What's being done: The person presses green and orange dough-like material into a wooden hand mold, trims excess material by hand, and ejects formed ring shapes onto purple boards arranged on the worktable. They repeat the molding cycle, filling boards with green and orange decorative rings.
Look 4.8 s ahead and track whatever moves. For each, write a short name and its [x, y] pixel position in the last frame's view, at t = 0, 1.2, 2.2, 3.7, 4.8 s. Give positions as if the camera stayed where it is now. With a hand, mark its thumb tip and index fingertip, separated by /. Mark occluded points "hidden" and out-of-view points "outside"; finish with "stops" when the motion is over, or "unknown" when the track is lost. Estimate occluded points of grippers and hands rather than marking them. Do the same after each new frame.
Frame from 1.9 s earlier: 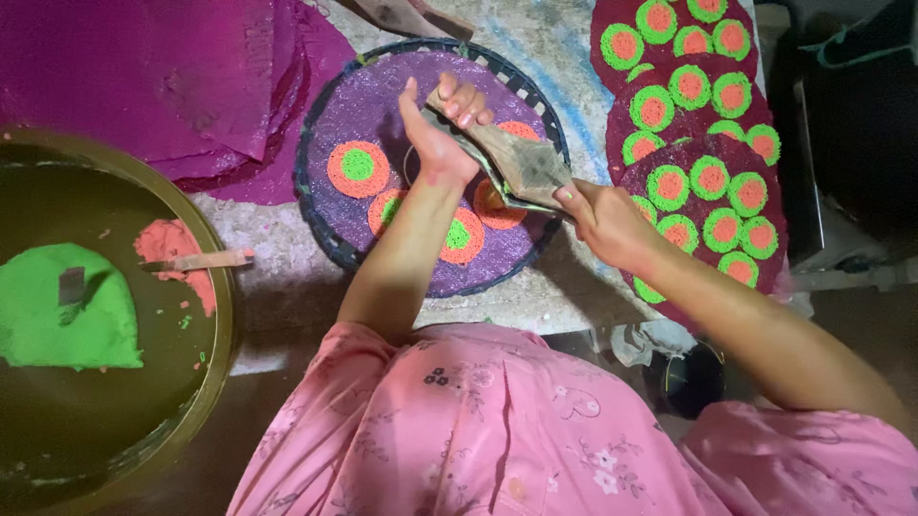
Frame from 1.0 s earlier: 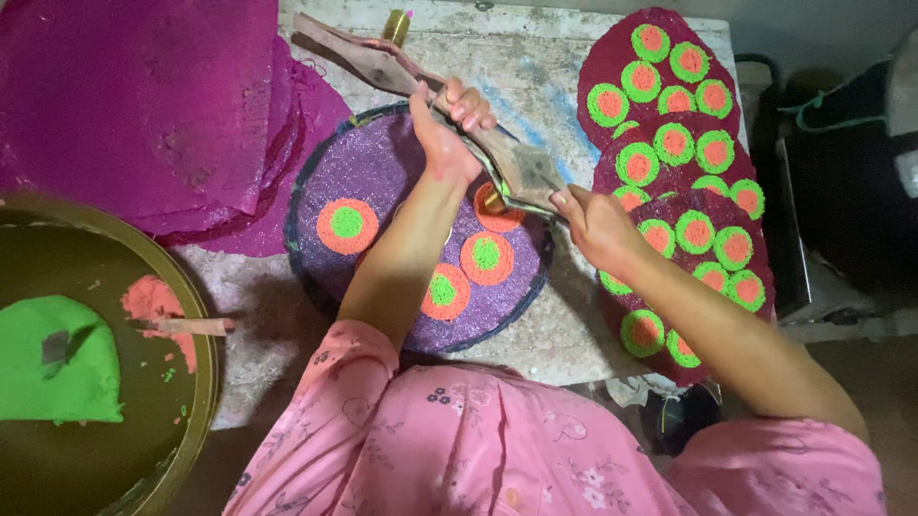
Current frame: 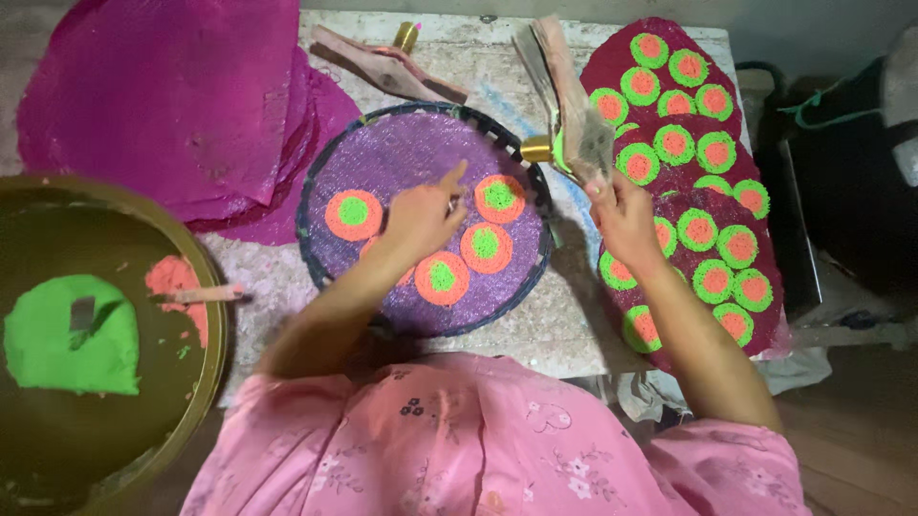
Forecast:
wooden dough press with brass barrel: [574, 136] [26, 500] outside [63, 380] [44, 391]
white ring mold: [448, 209] [391, 235] stops
flat spatula for green dough: [82, 314] [82, 314] [193, 294] [54, 367] [27, 367]
left hand: [471, 203]/[467, 156] outside/[103, 458] [49, 415]/outside [94, 380]/[23, 358] [62, 385]/outside
right hand: [590, 179]/[586, 187] [139, 285]/[99, 305] [219, 303]/[202, 292] [124, 313]/[99, 314] [86, 320]/[62, 306]

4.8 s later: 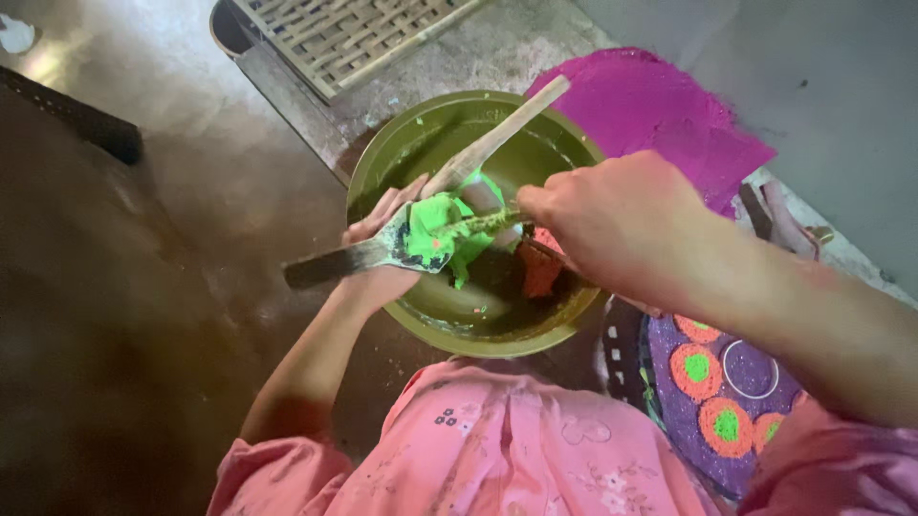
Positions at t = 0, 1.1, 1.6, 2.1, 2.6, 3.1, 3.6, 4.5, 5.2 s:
wooden dough press with brass barrel: [427, 229] [382, 211] [423, 234] [393, 186] [405, 178] [381, 223] [418, 166] [438, 235] [638, 438]
flat spatula for green dough: [480, 224] [459, 204] [456, 245] [464, 254] [465, 256] [515, 157] [484, 188] hidden [461, 247]
left hand: [434, 234]/[435, 185] [402, 228]/[387, 185] [422, 245]/[410, 188] [418, 189]/[395, 159] [413, 185]/[373, 126] [394, 267]/[404, 227] [449, 212]/[450, 192] [433, 287]/[461, 256] [607, 449]/[622, 412]
right hand: [557, 239]/[552, 219] [552, 232]/[543, 213] [508, 264]/[499, 250] [481, 273]/[460, 233] [492, 268]/[471, 240] [560, 180]/[535, 142] [500, 208]/[495, 177] [544, 192]/[523, 130] outside/[728, 482]

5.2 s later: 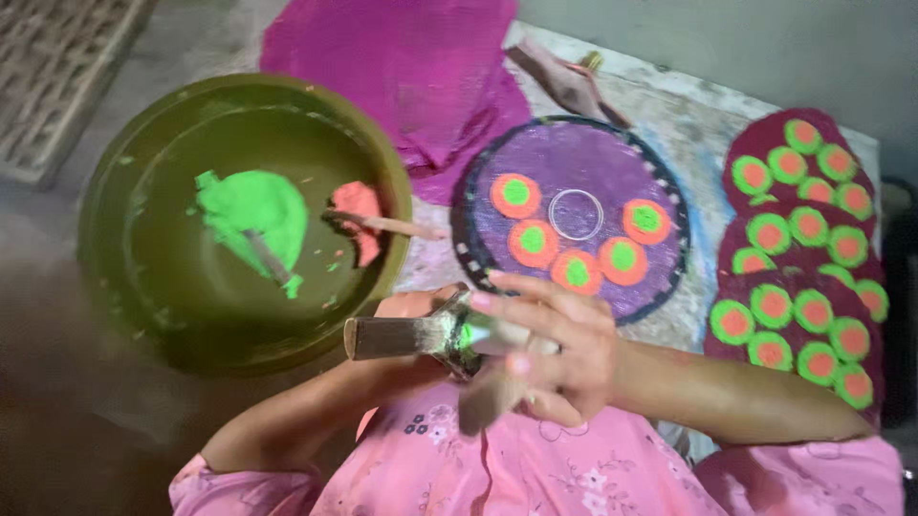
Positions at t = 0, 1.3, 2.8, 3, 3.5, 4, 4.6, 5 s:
wooden dough press with brass barrel: [476, 341] [599, 287] [625, 227] [623, 215] [631, 246] [760, 284] [680, 292] [680, 280]
white ring mold: [575, 215] [575, 215] [575, 215] [575, 215] [575, 215] [570, 238] [510, 176] [510, 176]
left hand: [478, 358]/[477, 319] [504, 151]/[581, 140] [548, 144]/[567, 134] [552, 115]/[570, 115] [554, 149]/[595, 142] [553, 276]/[589, 205] [463, 170]/[472, 150] [484, 279]/[480, 242]
right hand: [530, 384]/[506, 350] [667, 339]/[599, 346] [677, 262]/[658, 305] [665, 252]/[659, 292] [688, 281]/[658, 322] [828, 369]/[732, 315] [721, 365]/[639, 328] [729, 354]/[662, 341]

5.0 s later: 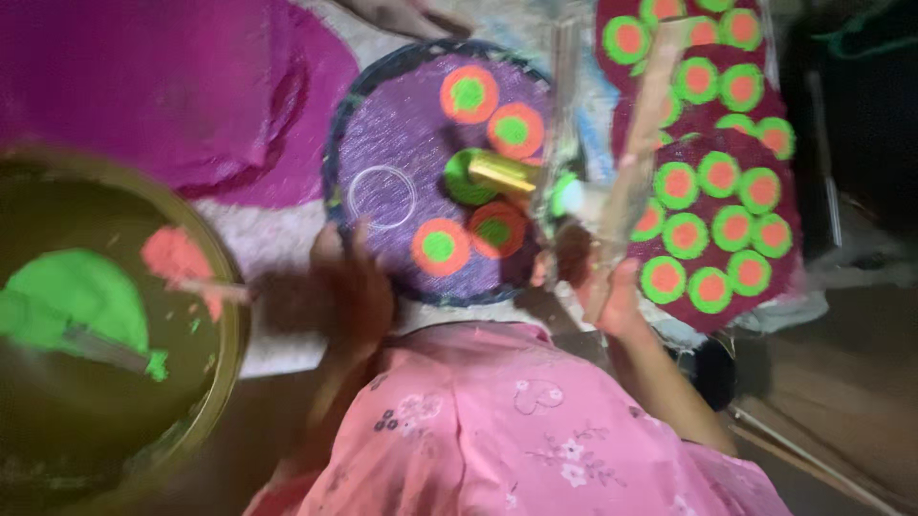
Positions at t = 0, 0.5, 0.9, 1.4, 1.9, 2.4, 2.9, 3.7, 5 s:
wooden dough press with brass barrel: [577, 193] [583, 204] [454, 217] [402, 186] [392, 170] [492, 147] [597, 120] [468, 149] [478, 122]
white ring mold: [382, 196] [396, 208] [393, 214] [393, 214] [393, 214] [393, 214] [403, 188] [411, 162] [411, 162]
left hand: [384, 256]/[359, 223] [408, 250]/[405, 224] [273, 153]/[343, 101] [240, 142]/[274, 149] [226, 109]/[260, 118] [370, 164]/[367, 119] [417, 227]/[389, 143] [301, 66]/[356, 65] [331, 70]/[376, 61]
right hand: [637, 260]/[576, 261] [638, 269]/[568, 247] [529, 204]/[510, 254] [452, 185]/[500, 233] [443, 181]/[463, 197] [551, 149]/[560, 205] [667, 154]/[585, 192] [518, 142]/[517, 196] [529, 122]/[559, 150]

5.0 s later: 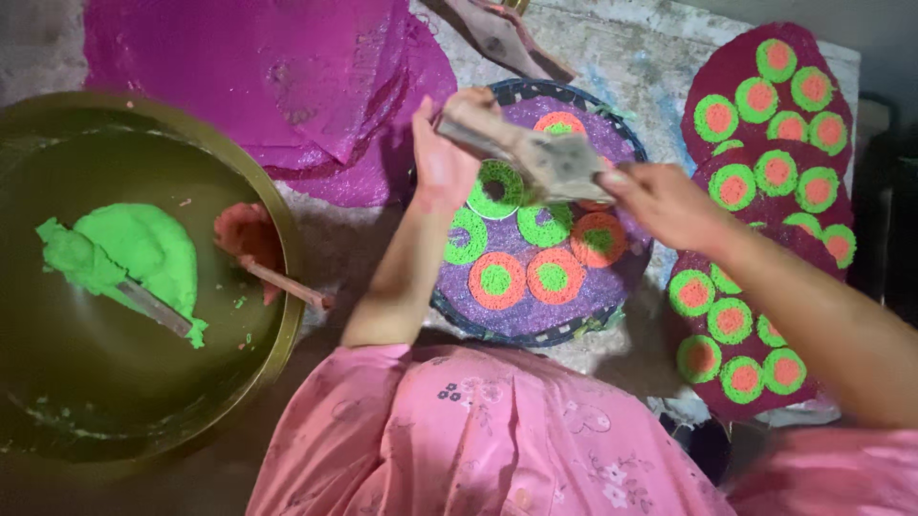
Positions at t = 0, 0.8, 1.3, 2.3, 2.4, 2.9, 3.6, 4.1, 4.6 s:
wooden dough press with brass barrel: [556, 165] [716, 216] [716, 231] [702, 222] [665, 212] [410, 427] [71, 428] [72, 349] [75, 367]
white ring mold: [493, 189] [499, 125] stops
flat spatula for green dough: [152, 307] [152, 307] [152, 307] [152, 307] [152, 307] [152, 307] [178, 283] [193, 268] [246, 282]
left hand: [430, 86]/[474, 87] [497, 161]/[492, 63] [466, 102]/[478, 58] [494, 120]/[472, 85] [538, 199]/[537, 122] [398, 403]/[418, 357] [52, 499]/[137, 398] [130, 333]/[72, 327] [117, 334]/[40, 333]
right hand: [606, 176]/[625, 207] [738, 274]/[673, 249] [730, 289]/[663, 274] [704, 275]/[651, 275] [660, 271]/[634, 279] [476, 436]/[452, 366] [159, 221]/[92, 241] [194, 274]/[186, 238] [305, 268]/[261, 255]

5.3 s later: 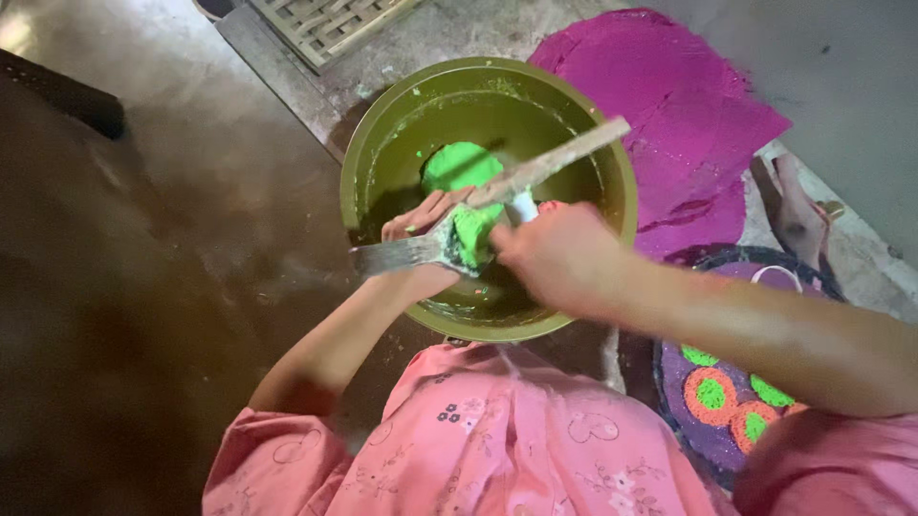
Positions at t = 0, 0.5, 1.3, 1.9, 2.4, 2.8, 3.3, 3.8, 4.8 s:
wooden dough press with brass barrel: [466, 229] [449, 211] [461, 205] [402, 140] [381, 116] [503, 187] [507, 314] [629, 336] [782, 474]
round basket tray with purple mat: [753, 365] [753, 365] [753, 365] [753, 365] [753, 365] [753, 365] [753, 365] [753, 365] [700, 346]
flat spatula for green dough: [495, 232] [505, 217] [475, 220] [475, 225] [474, 217] [462, 221] [448, 226] stops
left hand: [477, 258]/[474, 201] [468, 228]/[464, 182] [467, 233]/[479, 172] [426, 161]/[400, 114] [396, 122]/[365, 86] [485, 241]/[505, 224] [502, 332]/[500, 292] [594, 363]/[615, 315] [611, 298]/[611, 269]
right hand: [539, 265]/[534, 251] [600, 242]/[569, 212] [510, 237]/[500, 214] [505, 240]/[483, 205] [511, 234]/[492, 206] [584, 143]/[602, 49] [581, 353]/[576, 382] [678, 452]/[631, 372] outside/[714, 500]

